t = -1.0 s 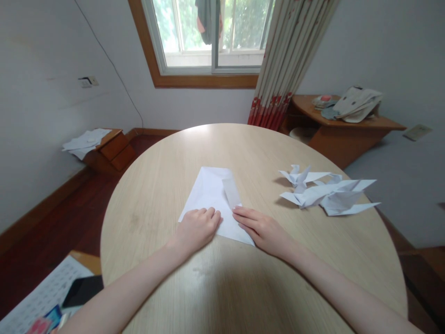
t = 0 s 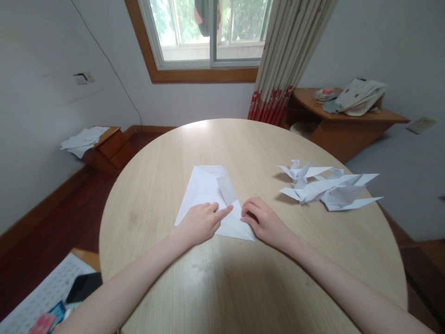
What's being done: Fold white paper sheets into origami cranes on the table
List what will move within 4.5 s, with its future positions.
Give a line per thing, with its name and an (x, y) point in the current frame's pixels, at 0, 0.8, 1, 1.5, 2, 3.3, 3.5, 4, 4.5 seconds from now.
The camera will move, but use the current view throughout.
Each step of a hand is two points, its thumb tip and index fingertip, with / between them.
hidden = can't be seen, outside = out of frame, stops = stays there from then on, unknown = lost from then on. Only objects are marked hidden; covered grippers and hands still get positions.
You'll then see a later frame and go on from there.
left hand: (219, 217)/(231, 207) (222, 216)/(231, 208) (222, 216)/(231, 208) (222, 216)/(231, 208) (221, 216)/(230, 207) (223, 224)/(235, 217) stops
right hand: (243, 215)/(243, 220) (247, 229)/(254, 231) (248, 229)/(254, 231) (251, 238)/(256, 236) (247, 212)/(247, 216) (245, 206)/(247, 212) (244, 207)/(246, 212) (244, 212)/(247, 217) (246, 229)/(252, 233)

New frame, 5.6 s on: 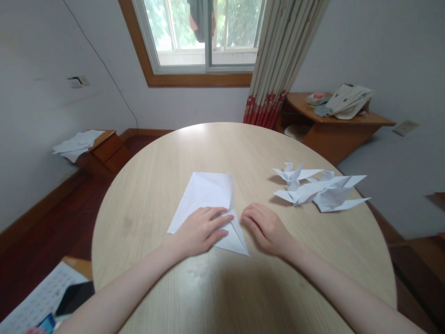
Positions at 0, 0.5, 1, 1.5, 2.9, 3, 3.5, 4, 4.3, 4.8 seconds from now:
white paper sheet: (209, 207) (205, 206) (214, 207) (217, 202) (213, 194) (213, 195) (211, 195) (205, 201) (206, 202) (205, 207)
left hand: (227, 232)/(233, 218) (232, 243)/(231, 222) (231, 251)/(232, 221) (220, 254)/(234, 225) (198, 193)/(186, 208) (196, 193)/(187, 207) (208, 202)/(216, 198) (222, 219)/(214, 217) (218, 216)/(213, 218) (216, 221)/(210, 222)
right hand: (246, 218)/(242, 225) (245, 215)/(235, 206) (249, 216)/(238, 215) (247, 220)/(232, 214) (243, 205)/(245, 214) (242, 206)/(244, 215) (237, 210)/(239, 217) (234, 219)/(236, 225) (236, 221)/(241, 225) (240, 231)/(242, 241)

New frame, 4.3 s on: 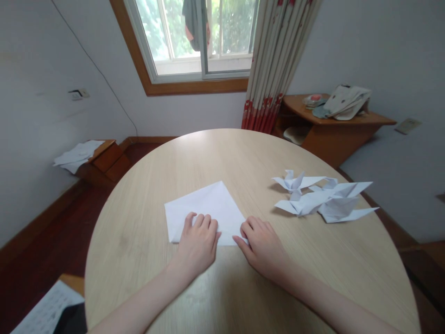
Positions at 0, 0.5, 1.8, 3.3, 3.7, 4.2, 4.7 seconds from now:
left hand: (218, 231)/(214, 232) (216, 236)/(210, 237) (201, 234)/(209, 237) (211, 231)/(212, 234) (211, 232)/(211, 235) (211, 233)/(211, 235) (221, 246)/(213, 237)
right hand: (237, 235)/(243, 240) (242, 247)/(245, 258) (236, 269)/(221, 253) (219, 274)/(209, 259) (224, 272)/(216, 262) (237, 275)/(231, 272) (246, 276)/(243, 273)

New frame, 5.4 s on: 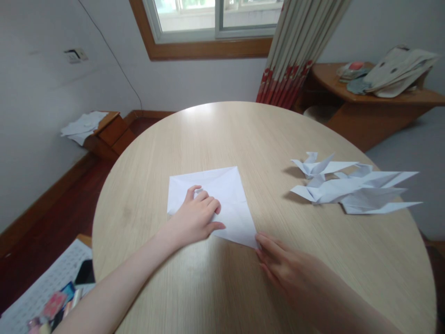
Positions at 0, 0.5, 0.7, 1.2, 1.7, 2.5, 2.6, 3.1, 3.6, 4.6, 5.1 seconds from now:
white paper sheet: (211, 199) (213, 198) (216, 195) (224, 192) (224, 192) (224, 193) (224, 193) (223, 193) (218, 195) (217, 196) (203, 198)
left hand: (224, 226)/(216, 216) (222, 220)/(215, 213) (220, 214)/(220, 207) (230, 216)/(232, 210) (230, 216)/(233, 208) (231, 217)/(234, 209) (231, 217)/(235, 209) (231, 217)/(235, 209) (233, 228)/(228, 220) (236, 237)/(233, 236) (229, 240)/(227, 240)
right hand: (262, 260)/(253, 257) (250, 236)/(252, 243) (242, 237)/(247, 243) (241, 238)/(248, 240) (242, 240)/(250, 240) (246, 242)/(253, 243) (247, 243)/(254, 243) (245, 240)/(253, 241) (248, 231)/(245, 235) (252, 232)/(244, 228) (262, 281)/(238, 264)

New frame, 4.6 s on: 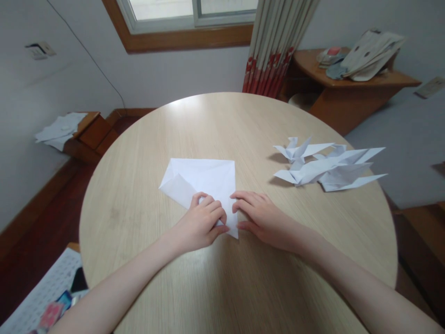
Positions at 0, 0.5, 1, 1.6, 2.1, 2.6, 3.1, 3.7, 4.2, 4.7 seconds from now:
white paper sheet: (205, 188) (191, 192) (189, 196) (189, 196) (188, 197) (188, 197) (198, 194) (206, 190) (207, 191) (207, 187)
left hand: (226, 226)/(223, 225) (220, 228)/(217, 229) (219, 233)/(214, 234) (220, 231)/(215, 233) (221, 232)/(215, 233) (213, 231)/(215, 236) (217, 233)/(217, 236) (195, 227)/(213, 216) (170, 224)/(212, 219) (186, 211)/(204, 205)
right hand: (241, 219)/(234, 216) (250, 261)/(228, 249) (244, 270)/(230, 245) (243, 269)/(229, 243) (246, 265)/(232, 246) (247, 262)/(233, 245) (240, 217)/(218, 206) (257, 209)/(224, 197) (257, 203)/(225, 199) (239, 218)/(225, 194)

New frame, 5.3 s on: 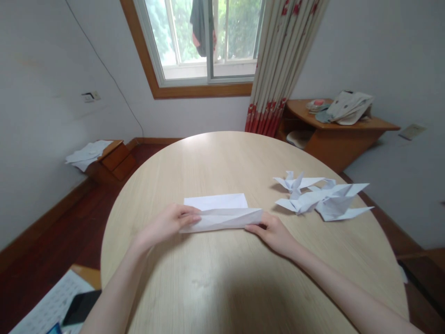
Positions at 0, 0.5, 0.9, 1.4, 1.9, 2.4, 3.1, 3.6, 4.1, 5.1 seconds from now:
left hand: (200, 217)/(204, 221) (205, 211)/(214, 195) (227, 231)/(228, 216) (227, 231)/(227, 213) (228, 232)/(225, 209) (225, 232)/(225, 211) (207, 235)/(217, 212) (198, 237)/(211, 210) (190, 239)/(205, 210) (212, 239)/(212, 205)
right hand: (245, 224)/(245, 230) (250, 216)/(247, 216) (250, 218)/(248, 200) (254, 225)/(239, 203) (236, 231)/(235, 207) (236, 230)/(234, 206) (247, 226)/(236, 210) (253, 225)/(237, 210) (259, 222)/(242, 211) (267, 226)/(238, 215)

